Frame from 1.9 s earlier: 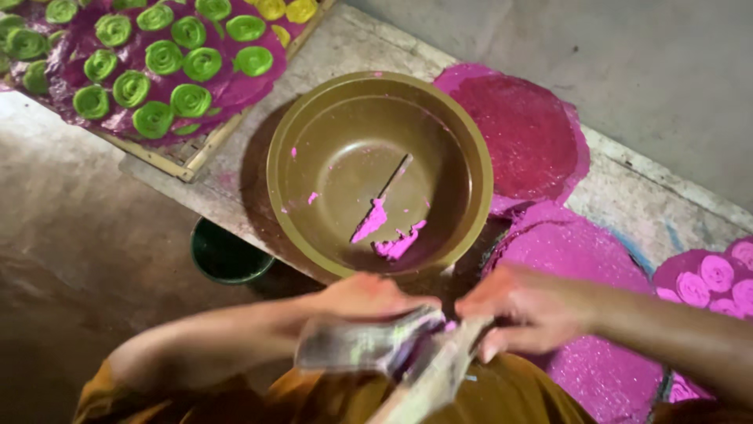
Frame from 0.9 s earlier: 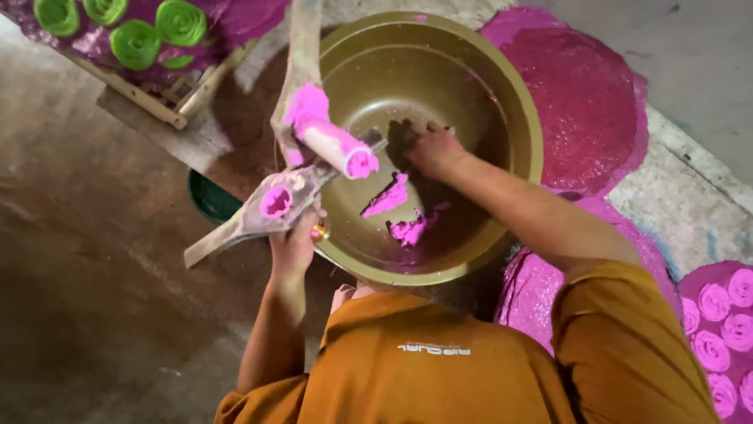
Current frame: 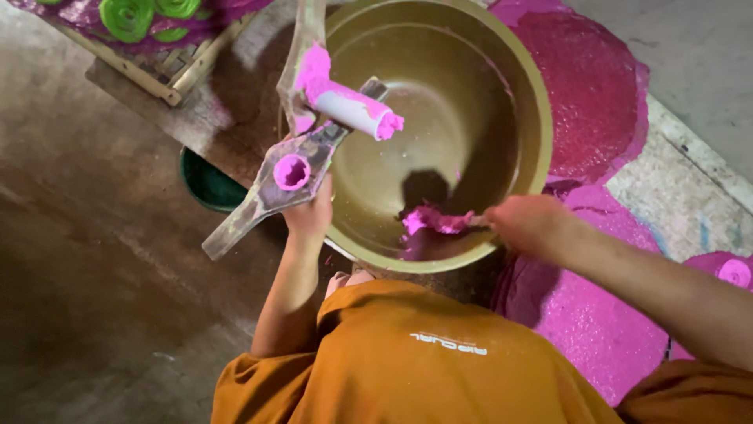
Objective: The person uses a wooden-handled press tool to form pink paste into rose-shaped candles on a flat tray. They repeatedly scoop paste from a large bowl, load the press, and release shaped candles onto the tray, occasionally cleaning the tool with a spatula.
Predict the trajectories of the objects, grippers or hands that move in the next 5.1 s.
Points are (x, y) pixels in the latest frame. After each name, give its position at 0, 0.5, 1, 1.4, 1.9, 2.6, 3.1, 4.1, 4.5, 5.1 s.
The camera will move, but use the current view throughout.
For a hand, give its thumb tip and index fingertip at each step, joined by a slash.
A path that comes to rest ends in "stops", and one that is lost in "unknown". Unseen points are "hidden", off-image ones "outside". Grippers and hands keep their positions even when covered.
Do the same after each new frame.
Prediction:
wooden-handled press tool: (302, 141) (305, 134) (308, 131) (306, 134) (305, 132) (314, 130) (408, 193) (398, 158) (366, 154) (369, 137)
thin wooden spatula: (456, 221) (445, 224) (419, 226) (446, 217) (425, 239) (438, 209) (419, 220) (411, 196) (397, 203) (425, 176)
left hand: (324, 172)/(311, 149) (324, 158)/(310, 140) (328, 156)/(316, 137) (327, 156)/(312, 136) (323, 150)/(306, 133) (341, 149)/(322, 130) (408, 213)/(417, 191) (398, 200)/(394, 144) (360, 184)/(353, 119) (366, 157)/(365, 121)
right hand: (495, 230)/(497, 229) (488, 235)/(489, 228) (459, 231)/(451, 220) (487, 226)/(486, 221) (469, 242)/(454, 236) (495, 220)/(479, 214) (448, 241)/(434, 220) (465, 232)/(460, 209) (535, 264)/(494, 207) (557, 234)/(521, 187)

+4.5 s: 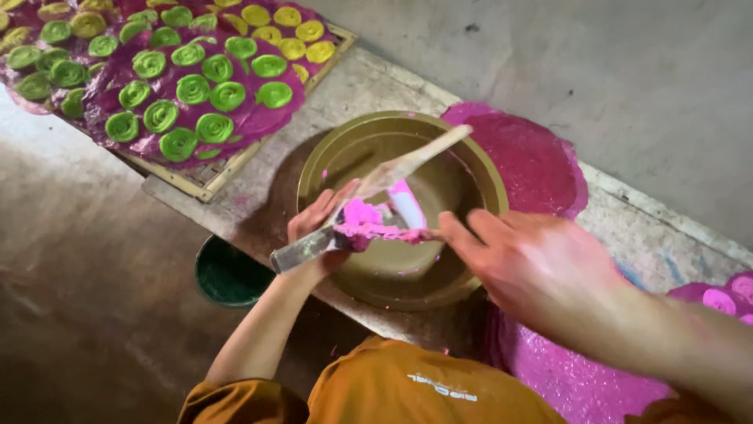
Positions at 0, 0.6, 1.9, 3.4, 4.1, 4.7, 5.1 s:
wooden-handled press tool: (367, 206) (369, 195) (343, 152) (644, 390) outside (723, 371) (738, 373)
thin wooden spatula: (394, 233) (414, 215) (379, 204) (436, 259) stops
left hand: (364, 231)/(356, 180) (368, 210)/(365, 183) (346, 160)/(326, 125) (602, 382)/(606, 364) (712, 314)/outside (648, 275)/(676, 281) (664, 267)/(692, 278)
right hand: (501, 259)/(464, 221) (513, 236)/(482, 207) (401, 236)/(394, 210) outside outside outside outside

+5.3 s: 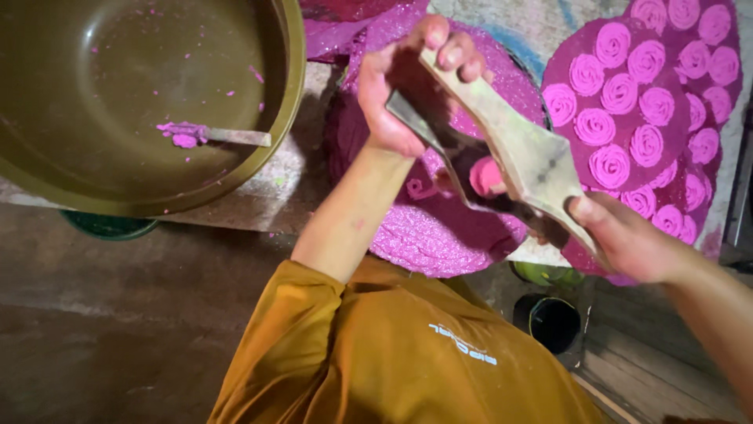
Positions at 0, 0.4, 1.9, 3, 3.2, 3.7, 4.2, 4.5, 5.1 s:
wooden-handled press tool: (500, 165) (493, 179) (529, 162) (602, 200) (594, 205) (589, 206) (577, 201) stops
left hand: (386, 50)/(426, 53) (377, 65)/(415, 75) (428, 25)/(471, 51) (443, 171)/(452, 175) (416, 158)/(431, 152) (386, 166)/(402, 151) (365, 195)/(379, 178) (374, 187)/(387, 170) (377, 179)/(386, 172)
right hand: (578, 203)/(542, 228) (570, 216)/(537, 242) (601, 206)/(557, 233) (650, 269)/(582, 226) (639, 271)/(574, 243) (625, 272)/(545, 239) (611, 268)/(532, 236) (605, 266)/(533, 234) (608, 272)/(540, 236)

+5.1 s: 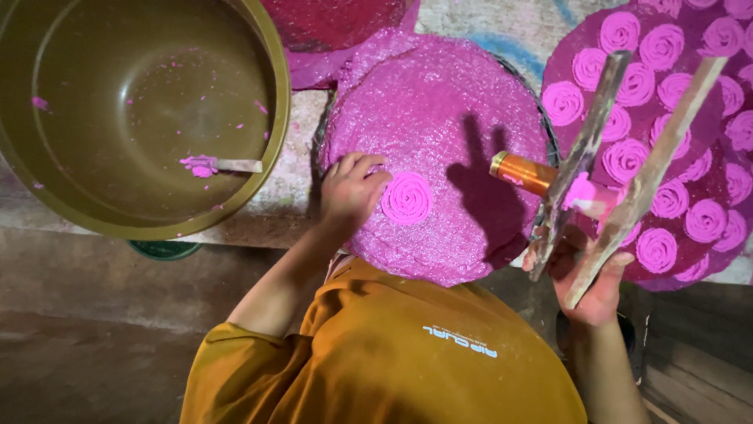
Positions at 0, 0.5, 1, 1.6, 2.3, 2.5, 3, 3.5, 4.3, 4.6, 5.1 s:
wooden-handled press tool: (594, 192) (596, 196) (592, 194) (595, 192) (595, 184) (589, 177) (597, 185) (487, 182) (418, 175) (436, 178) (439, 175)
left hand: (380, 185)/(387, 177) (383, 189)/(385, 175) (385, 177)/(387, 168) (375, 180)/(383, 176) (352, 184)/(360, 163) (393, 196)/(397, 157) (345, 145)/(317, 110) (361, 174)/(332, 126) (290, 91)/(329, 110) (295, 93)/(339, 113) (294, 84)/(341, 103)
right hand: (635, 261)/(558, 227) (633, 260)/(557, 226) (629, 260)/(555, 228) (629, 257)/(559, 226) (631, 249)/(558, 218) (629, 245)/(552, 218) (630, 254)/(557, 220) (546, 229)/(489, 231) (474, 197)/(473, 213) (496, 197)/(501, 218) (503, 191)/(506, 216)

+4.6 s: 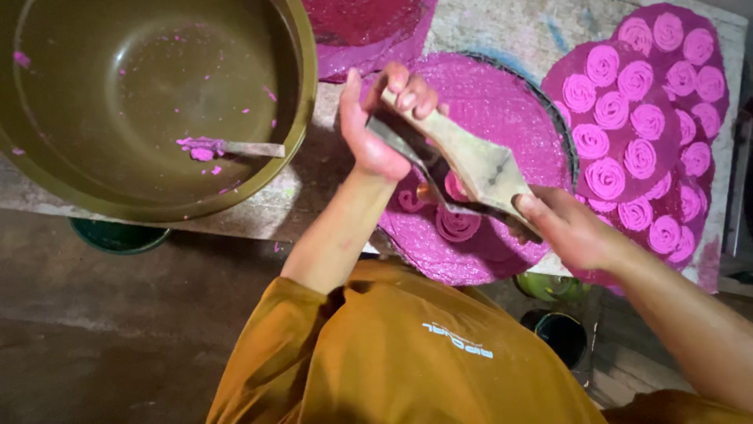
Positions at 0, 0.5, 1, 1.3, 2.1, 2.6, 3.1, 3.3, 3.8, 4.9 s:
wooden-handled press tool: (468, 174) (472, 171) (478, 170) (444, 150) (503, 165) (541, 133) (571, 187) (582, 184) (561, 159) (197, 253)
left hand: (347, 72)/(390, 98) (348, 63)/(394, 87) (357, 69)/(400, 92) (311, 34)/(362, 63) (439, 121)/(455, 124) (414, 150)/(420, 127) (401, 162)/(408, 145) (380, 157)/(392, 145) (360, 181)/(377, 155) (230, 268)/(237, 226)
right hand: (519, 199)/(514, 222) (527, 193)/(520, 220) (534, 193)/(525, 216) (494, 178)/(484, 197) (557, 199)/(537, 203) (578, 179)/(539, 178) (590, 246)/(537, 224) (593, 248)/(548, 221) (580, 221)/(525, 197) (254, 290)/(262, 222)

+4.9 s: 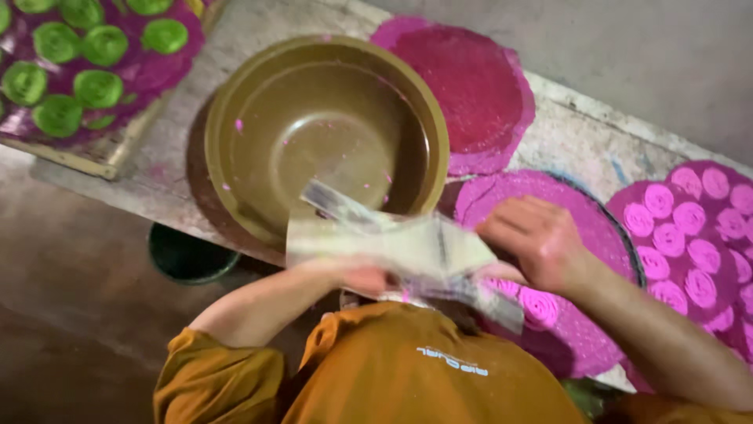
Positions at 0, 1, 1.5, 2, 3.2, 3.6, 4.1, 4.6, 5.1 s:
wooden-handled press tool: (412, 253) (283, 168) (233, 186) (238, 170) (289, 119) (248, 101) (260, 93) (297, 63) (324, 76)
thin wooden spatula: (381, 197) (381, 197) (362, 219) (380, 198) (307, 116) (368, 94) (372, 88) (353, 93) (353, 83)
left hand: (417, 276)/(435, 243) (291, 216)/(298, 202) (262, 204)/(246, 187) (263, 179)/(245, 157) (308, 137)/(295, 131) (262, 158)/(258, 131) (289, 163)/(289, 125) (330, 133)/(322, 118) (338, 155)/(335, 146)
right hand: (476, 283)/(487, 236) (379, 183)/(356, 130) (400, 213)/(385, 209) (403, 190)/(396, 190) (349, 164)/(342, 149) (411, 132)/(405, 110) (387, 114)/(367, 87) (372, 144)/(370, 105) (387, 127)/(382, 111)

